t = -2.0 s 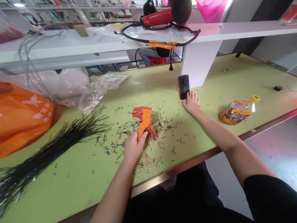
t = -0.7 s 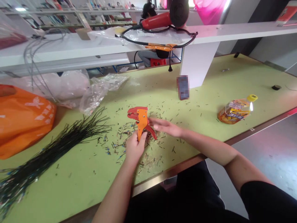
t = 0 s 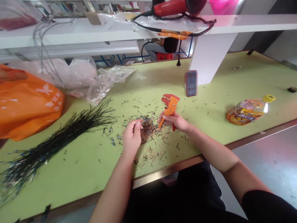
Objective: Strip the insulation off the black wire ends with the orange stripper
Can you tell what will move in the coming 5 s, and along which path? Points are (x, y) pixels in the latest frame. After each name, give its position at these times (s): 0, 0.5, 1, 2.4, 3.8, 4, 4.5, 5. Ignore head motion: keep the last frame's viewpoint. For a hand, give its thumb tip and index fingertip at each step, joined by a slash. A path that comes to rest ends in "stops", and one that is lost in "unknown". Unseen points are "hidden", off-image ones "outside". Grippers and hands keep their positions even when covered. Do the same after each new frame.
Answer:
orange wire stripper: (171, 107) (160, 119) (157, 124) (159, 121) (162, 119) (162, 118) (163, 117) (157, 121)
short black wire: (140, 121) (141, 121) (145, 121) (149, 123) (151, 126) (150, 126) (152, 126) (139, 121)
left hand: (138, 123)/(142, 122) (137, 122)/(140, 121) (140, 123)/(143, 122) (145, 123)/(147, 123) (148, 130)/(150, 132) (148, 130)/(150, 132) (148, 131)/(152, 133) (137, 125)/(138, 124)
right hand: (162, 116)/(162, 117) (154, 131)/(157, 136) (154, 132)/(158, 141) (159, 126)/(152, 133) (163, 119)/(151, 123) (163, 119)/(153, 123) (161, 120)/(156, 128) (160, 119)/(156, 138)

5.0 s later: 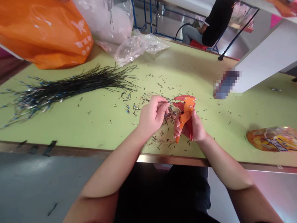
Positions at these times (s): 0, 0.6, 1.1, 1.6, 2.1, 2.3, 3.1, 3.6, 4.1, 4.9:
orange wire stripper: (188, 109) (185, 110) (183, 110) (243, 102) (190, 109) (190, 108) stops
short black wire: (170, 101) (170, 104) (168, 102) (136, 81) (177, 108) stops
left hand: (167, 104)/(166, 104) (164, 106)/(167, 105) (162, 105)/(164, 103) (141, 89)/(144, 92) (172, 110)/(173, 112) (173, 112)/(175, 114) (174, 115)/(175, 118) (173, 115)/(175, 118) (173, 115)/(174, 120) (173, 111)/(174, 115)
right hand: (194, 108)/(179, 126) (188, 111)/(175, 126) (178, 112)/(178, 128) (234, 106)/(213, 115) (193, 113)/(175, 119) (193, 111)/(176, 116) (192, 110)/(178, 113) (194, 109)/(176, 114) (192, 108)/(176, 118) (195, 106)/(179, 120)

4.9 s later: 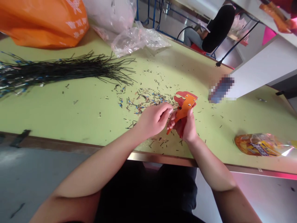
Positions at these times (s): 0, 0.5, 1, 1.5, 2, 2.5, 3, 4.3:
orange wire stripper: (187, 106) (194, 106) (182, 108) (180, 110) (178, 109) (181, 108) (227, 107) (186, 108)
short black wire: (174, 109) (170, 104) (167, 101) (167, 103) (165, 103) (165, 98) hidden (164, 102)
left hand: (169, 109)/(170, 113) (166, 106)/(167, 110) (162, 100)/(163, 104) (160, 103)/(162, 105) (158, 105)/(160, 108) (158, 103)/(162, 105) (137, 84)/(139, 93) (159, 103)/(161, 105)
right hand: (191, 106)/(174, 119) (200, 106)/(177, 117) (192, 109)/(170, 124) (184, 111)/(170, 124) (177, 112)/(172, 127) (182, 112)/(173, 126) (232, 110)/(211, 117) (185, 111)/(175, 123)

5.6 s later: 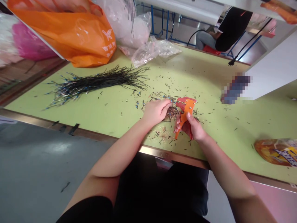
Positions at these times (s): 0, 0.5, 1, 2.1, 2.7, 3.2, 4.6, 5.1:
orange wire stripper: (189, 109) (190, 109) (190, 113) (198, 108) (195, 107) (197, 109) (189, 109) (187, 110)
short black wire: (174, 103) (173, 102) (173, 99) (164, 89) (182, 106) (183, 111) (175, 102) (176, 104)
left hand: (169, 104)/(170, 105) (169, 103)/(170, 105) (165, 102)/(170, 103) (160, 91)/(161, 93) (176, 108)/(178, 107) (179, 114)/(181, 114) (170, 103)/(173, 106) (170, 105)/(171, 108)
right hand: (188, 112)/(179, 123) (187, 111)/(180, 123) (184, 119)/(178, 127) (190, 114)/(184, 116) (195, 111)/(179, 114) (196, 112)/(183, 112) (196, 110)/(180, 122) (190, 112)/(180, 125)

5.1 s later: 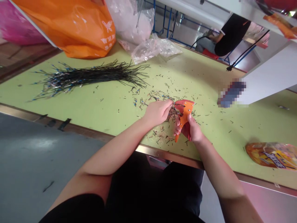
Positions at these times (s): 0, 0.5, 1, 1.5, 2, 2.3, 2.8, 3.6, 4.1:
orange wire stripper: (187, 111) (185, 111) (224, 112) (190, 110) (187, 109) (188, 109) (190, 109) (195, 107) (189, 108)
short black wire: (175, 104) (174, 102) (173, 103) (172, 104) (177, 109) (180, 109) (181, 111) (182, 111) (178, 100)
left hand: (169, 105)/(170, 108) (167, 105)/(171, 106) (143, 83)/(149, 88) (171, 105)/(169, 104) (176, 111)/(174, 111) (176, 111)/(177, 111) (178, 111)/(178, 112) (177, 110)/(178, 111) (170, 103)/(176, 103)
right hand: (189, 113)/(178, 125) (179, 113)/(178, 125) (213, 112)/(201, 116) (188, 114)/(176, 117) (187, 111)/(174, 111) (191, 110)/(174, 109) (193, 111)/(176, 111) (196, 107)/(183, 119) (195, 106)/(180, 121)

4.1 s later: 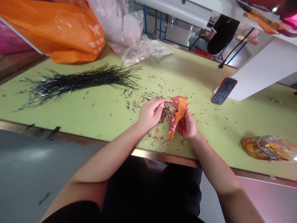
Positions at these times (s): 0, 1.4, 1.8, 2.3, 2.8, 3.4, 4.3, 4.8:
orange wire stripper: (181, 108) (177, 109) (175, 111) (223, 93) (211, 95) (180, 105) (177, 109) (179, 109)
short black wire: (170, 100) (166, 102) (161, 102) hidden hidden (161, 101) (169, 110) (169, 112)
left hand: (162, 104)/(168, 103) (161, 104)/(164, 104) (157, 107)/(161, 104) (150, 95)/(150, 97) (153, 99)/(154, 100) (159, 102)/(160, 102) (165, 112)/(166, 112) (166, 114)/(166, 116)
right hand: (187, 105)/(173, 121) (174, 112)/(172, 125) (169, 119)/(171, 130) (221, 96)/(221, 94) (205, 99)/(205, 97) (179, 105)/(170, 115) (177, 110)/(163, 112) (179, 110)/(164, 111)

